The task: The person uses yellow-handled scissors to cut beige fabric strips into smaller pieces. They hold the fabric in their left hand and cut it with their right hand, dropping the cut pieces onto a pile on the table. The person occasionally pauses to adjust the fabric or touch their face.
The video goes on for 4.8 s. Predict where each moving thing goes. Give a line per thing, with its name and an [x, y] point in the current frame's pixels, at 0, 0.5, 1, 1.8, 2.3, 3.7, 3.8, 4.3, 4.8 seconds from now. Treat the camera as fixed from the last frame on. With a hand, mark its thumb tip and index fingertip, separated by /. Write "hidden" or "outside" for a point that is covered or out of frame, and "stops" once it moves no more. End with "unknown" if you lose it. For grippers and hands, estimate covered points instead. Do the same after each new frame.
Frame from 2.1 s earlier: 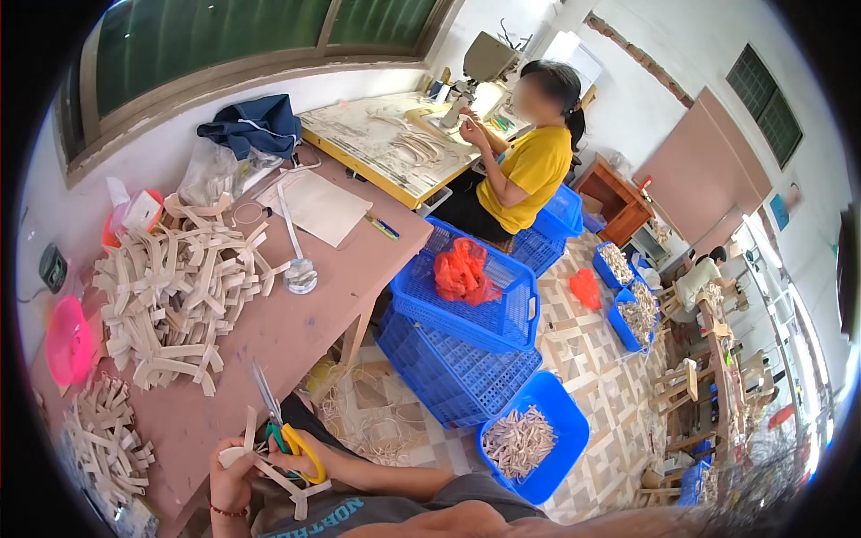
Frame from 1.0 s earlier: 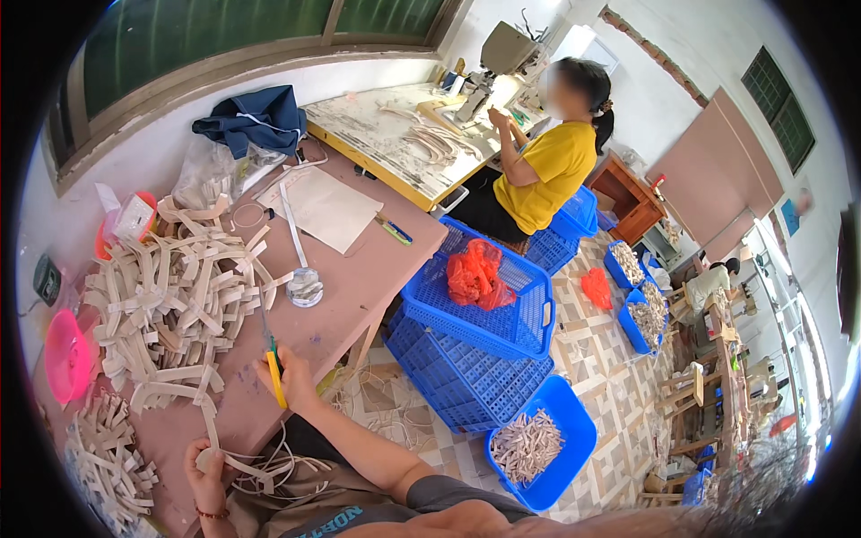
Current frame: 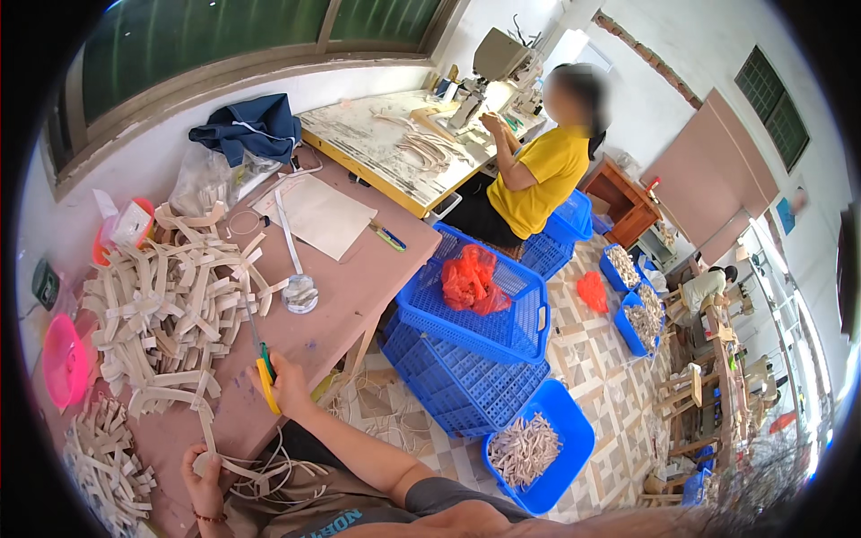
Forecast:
scissors with yellow and green handles: [262, 356] [262, 353] [284, 344] [241, 397] [241, 397] [241, 397] [241, 397] [246, 393] [269, 402]
left hand: [214, 456]/[209, 450] [215, 457]/[210, 449] [214, 454]/[209, 444] [216, 460]/[213, 448] [229, 462]/[220, 454] [235, 467]/[230, 473] [233, 466]/[228, 471] [197, 454]/[178, 436] [202, 455]/[193, 440]
right hand: [252, 368]/[266, 366] [253, 367]/[266, 364] [289, 343]/[281, 352] [242, 422]/[239, 422] [230, 437]/[225, 434] [246, 461]/[251, 464] [247, 460]/[252, 464] [264, 396]/[268, 380] [291, 419]/[293, 401]

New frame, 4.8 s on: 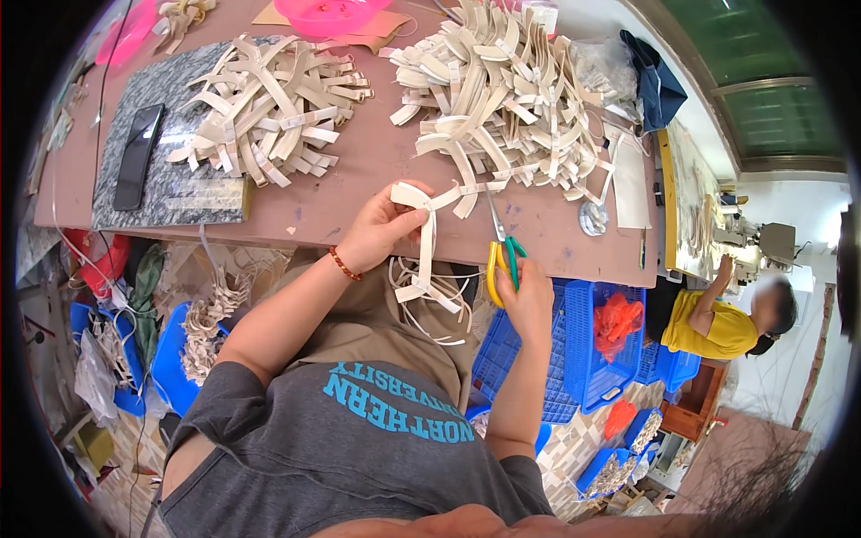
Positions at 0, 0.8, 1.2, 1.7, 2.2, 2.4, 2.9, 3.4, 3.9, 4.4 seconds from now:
scissors with yellow and green handles: [502, 243] [533, 222] [507, 226] [503, 227] [500, 227] [501, 228] [503, 228] [502, 229] [512, 265] [495, 286]
beige branched fabric strap: [428, 235] [411, 241] [418, 246] [425, 247] [427, 248] [425, 248] [427, 249] [428, 252] [411, 263] [428, 312]
left hand: [424, 215]/[429, 196] [413, 216]/[412, 169] [414, 228]/[426, 210] [415, 224]/[423, 226] [417, 228]/[425, 230] [416, 229]/[424, 231] [418, 231]/[427, 232] [419, 233]/[426, 234] [412, 221]/[404, 222] [429, 291]/[427, 296]
right hand: [505, 273]/[521, 265] [506, 214]/[512, 219] [496, 217]/[504, 222] [492, 219]/[500, 224] [491, 219]/[499, 224] [492, 219]/[501, 225] [494, 220]/[503, 224] [491, 221]/[502, 225] [480, 266]/[480, 265] [441, 306]/[456, 292]

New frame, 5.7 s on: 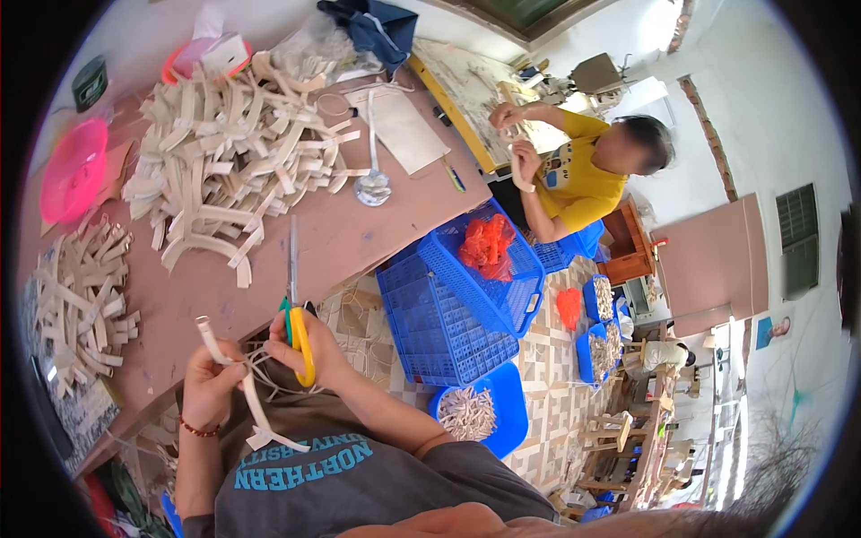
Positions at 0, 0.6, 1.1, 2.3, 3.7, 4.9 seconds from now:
scissors with yellow and green handles: [295, 312] [265, 270] [265, 270] [265, 270] [265, 270] [273, 276]
beige branched fabric strap: [248, 383] [199, 336] [195, 339] [201, 339] [204, 337] [218, 368]
left hand: [241, 367]/[235, 355] [183, 323]/[181, 319] [175, 326]/[171, 322] [184, 329]/[177, 324] [186, 327]/[182, 324] [197, 351]/[194, 358]
right hand: [268, 345]/[279, 330] [310, 229]/[313, 220] [471, 156]/[466, 153] [456, 145]/[457, 147] [458, 152]/[458, 151] [304, 288]/[304, 265]

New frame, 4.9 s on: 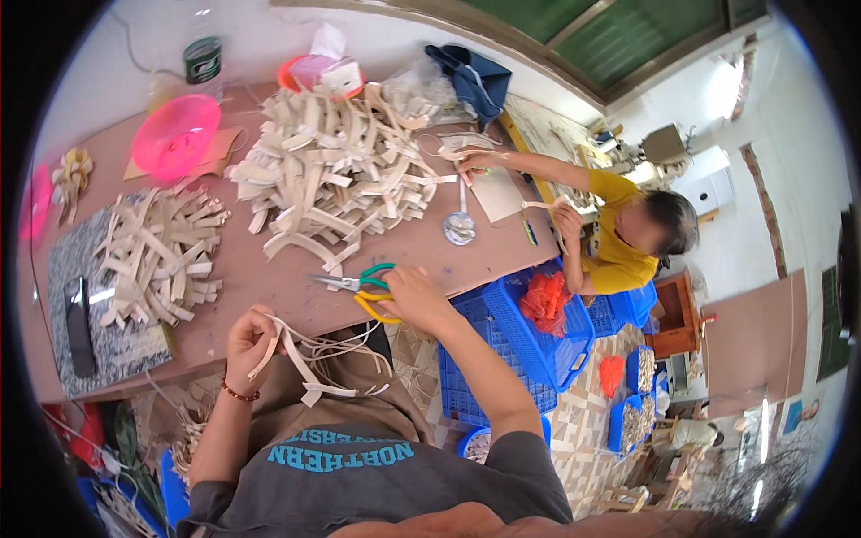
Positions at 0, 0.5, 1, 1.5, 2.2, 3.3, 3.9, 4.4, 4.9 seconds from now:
scissors with yellow and green handles: [361, 285] [378, 345] [381, 397] [374, 392] [371, 391] [372, 400] [369, 402] [370, 404] [382, 346]
beige branched fabric strap: [291, 350] [296, 352] [308, 355] [319, 368] [321, 372] [320, 367] [322, 369] [322, 377] [315, 334]
left hand: [275, 330]/[270, 335] [279, 335]/[277, 340] [283, 342]/[283, 347] [298, 354]/[297, 359] [303, 357]/[302, 364] [309, 355]/[287, 333] [314, 366]/[294, 337] [312, 375]/[297, 346] [285, 314]/[287, 296]
right hand: [385, 303]/[388, 283] [371, 381]/[363, 351] [381, 438]/[383, 395] [376, 435]/[376, 396] [372, 429]/[369, 394] [371, 435]/[366, 414] [371, 435]/[369, 418] [372, 414]/[369, 418] [353, 382]/[364, 361]

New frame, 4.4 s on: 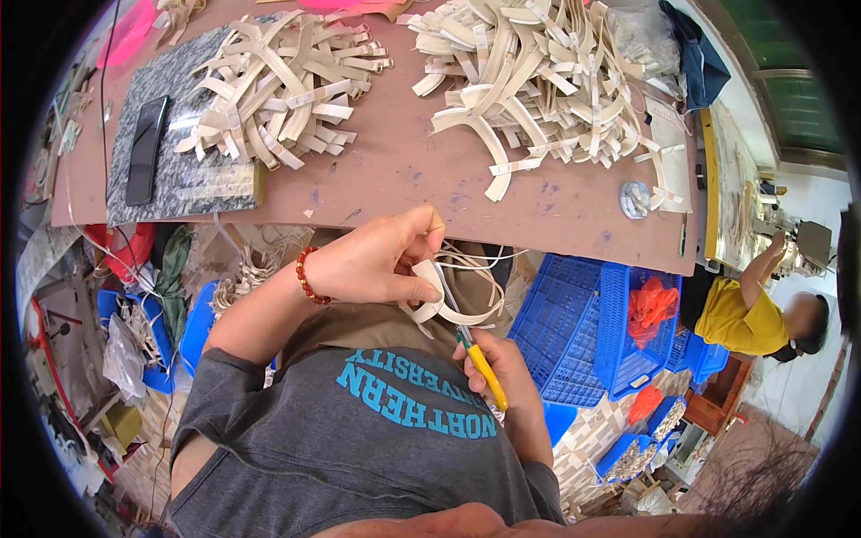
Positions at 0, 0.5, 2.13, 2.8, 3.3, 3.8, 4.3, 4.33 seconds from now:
scissors with yellow and green handles: [467, 342] [516, 290] [526, 284] [531, 290] [539, 283] [521, 276] [502, 307] [497, 308]
beige branched fabric strap: [433, 293] [446, 240] [457, 239] [441, 214] [269, 64] stops
beige branched fabric strap: [483, 130] [483, 130] [483, 130] [483, 130] [483, 130] [483, 130] [460, 155] [451, 162]
left hand: [430, 294]/[428, 252] [428, 207]/[439, 186] [463, 249]/[479, 241] [447, 224]/[458, 217] [207, 90]/[245, 59] [439, 182]/[444, 165] [470, 179]/[473, 178] [463, 185]/[466, 181]
right hand: [464, 354]/[457, 356] [467, 316]/[487, 295] [501, 293]/[496, 291] [512, 296]/[503, 288] [504, 285]/[507, 280] [487, 289]/[492, 283] [480, 331]/[473, 316] [477, 334]/[471, 318]

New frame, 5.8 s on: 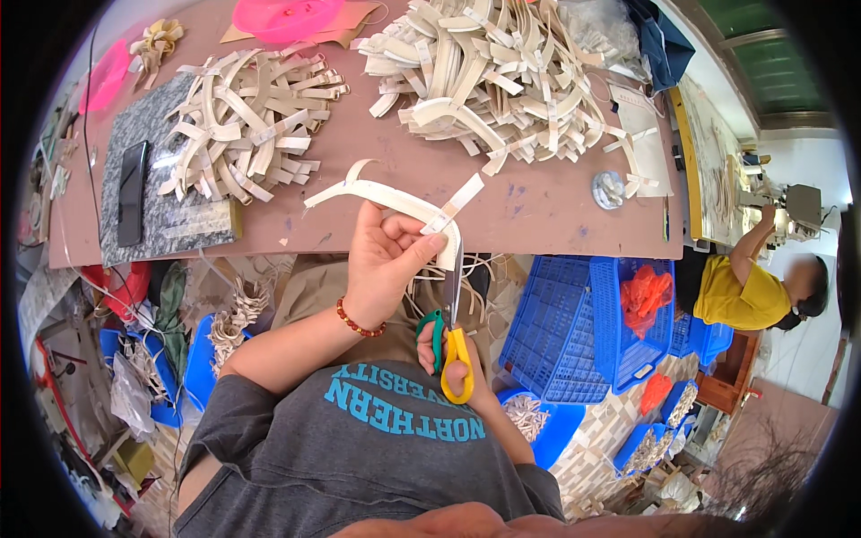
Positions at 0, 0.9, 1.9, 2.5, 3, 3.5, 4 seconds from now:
scissors with yellow and green handles: [451, 323] [454, 337] [459, 335] [454, 348] [462, 354] stops
beige branched fabric strap: [400, 200] [405, 195] [419, 216] [395, 252] [383, 241] [385, 257] [373, 291]
left hand: [434, 241]/[408, 193] [428, 238]/[428, 208] [434, 255]/[443, 233] [426, 288]/[448, 273] [413, 260]/[410, 259] [423, 276]/[435, 262] [413, 299]/[416, 314]
right hand: [462, 369]/[424, 338] [476, 375]/[435, 361] [490, 377]/[436, 362] [478, 381]/[439, 370] [481, 400]/[450, 373] [494, 387]/[446, 374] [452, 389]/[455, 366]

